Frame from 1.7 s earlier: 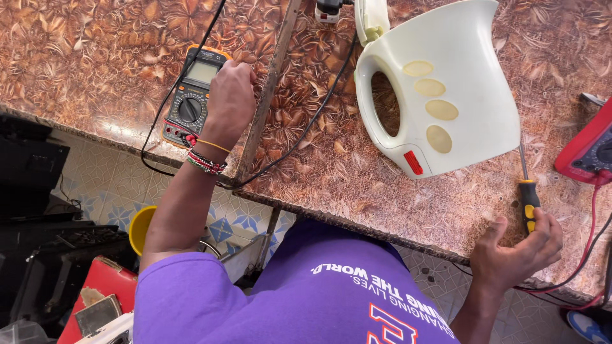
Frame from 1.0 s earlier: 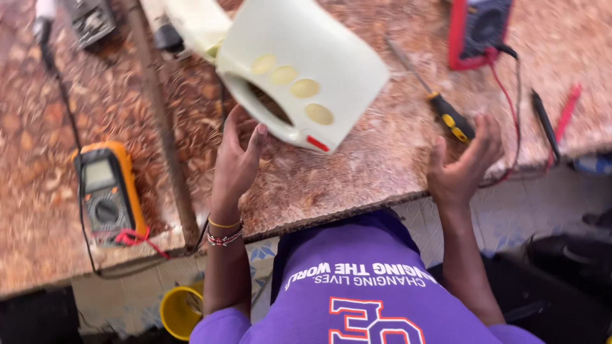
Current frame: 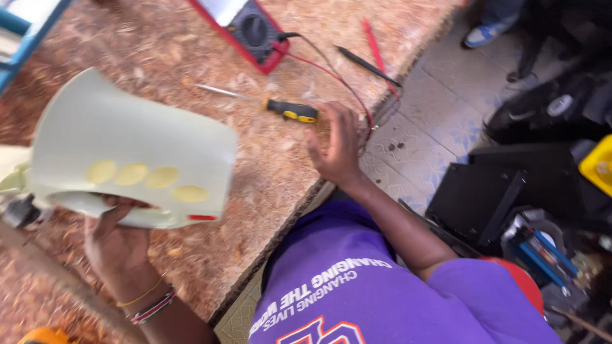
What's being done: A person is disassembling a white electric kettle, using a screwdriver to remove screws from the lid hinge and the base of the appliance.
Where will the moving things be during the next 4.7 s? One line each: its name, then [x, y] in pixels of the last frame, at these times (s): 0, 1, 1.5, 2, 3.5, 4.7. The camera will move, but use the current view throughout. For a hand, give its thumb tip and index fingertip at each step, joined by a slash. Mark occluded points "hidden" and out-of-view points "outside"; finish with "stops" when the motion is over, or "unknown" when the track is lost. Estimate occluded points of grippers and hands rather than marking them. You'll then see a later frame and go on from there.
white electric kettle: [134, 158] [237, 131] [213, 155] [213, 146] [194, 152] [193, 151]
left hand: [130, 212]/[105, 196] [168, 303]/outside [145, 261]/[41, 200] [142, 242]/[60, 195] [72, 212]/[9, 183] [106, 198]/[46, 169]
right hand: [309, 137]/[318, 110] [231, 226]/[228, 192] [210, 247]/[177, 210] [204, 255]/[184, 204] [195, 254]/[155, 231] [175, 249]/[153, 235]

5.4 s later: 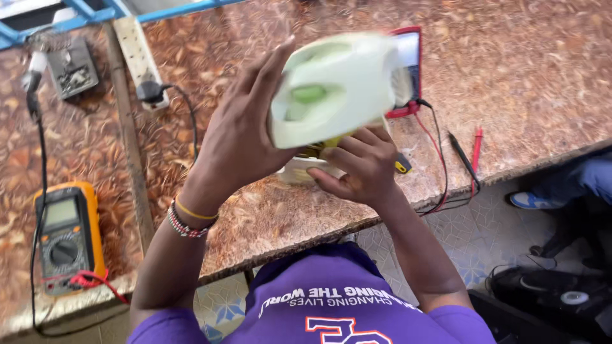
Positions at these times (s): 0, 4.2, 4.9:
right hand: [308, 169]/[327, 164] [443, 214]/[440, 217] [495, 215]/[501, 217]

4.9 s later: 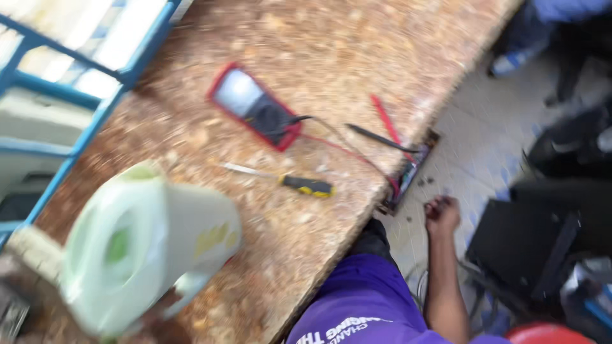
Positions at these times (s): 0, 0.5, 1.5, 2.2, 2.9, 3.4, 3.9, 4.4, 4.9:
white electric kettle: hidden [98, 258] [125, 250] [102, 259] [127, 234] [126, 235] [114, 252] [108, 249] [108, 252]
small thin metal screwdriver: hidden [434, 166] [244, 231] [226, 268] [177, 295] [173, 298] [192, 282] [166, 301] [177, 296]
right hand: [440, 198]/[447, 199] [433, 177]/[422, 178] [236, 249]/[237, 238] [227, 283]/[219, 268] [185, 306]/[180, 299] [180, 309]/[176, 303] [200, 287]/[191, 285] [169, 313]/[174, 309] [181, 305]/[188, 314]

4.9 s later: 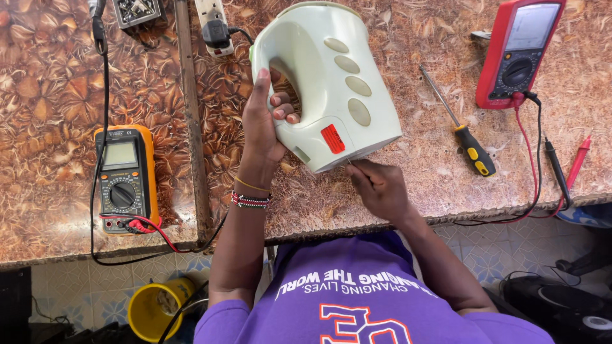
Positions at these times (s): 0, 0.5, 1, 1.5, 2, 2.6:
white electric kettle: [330, 84] [319, 84] [317, 84] [317, 85] stops
small thin metal screwdriver: [349, 162] [337, 162] [332, 165] [329, 165] [336, 157] [342, 172]
left hand: [263, 77]/[279, 79] [251, 72]/[268, 70] [241, 71]/[262, 71] [240, 74]/[264, 71] [244, 75]/[265, 83] [257, 78]/[270, 74]
right hand: [351, 172]/[346, 184] [341, 177]/[341, 169] [334, 181]/[329, 178] [331, 180]/[328, 187] [339, 171]/[338, 171] [333, 182]/[347, 191]

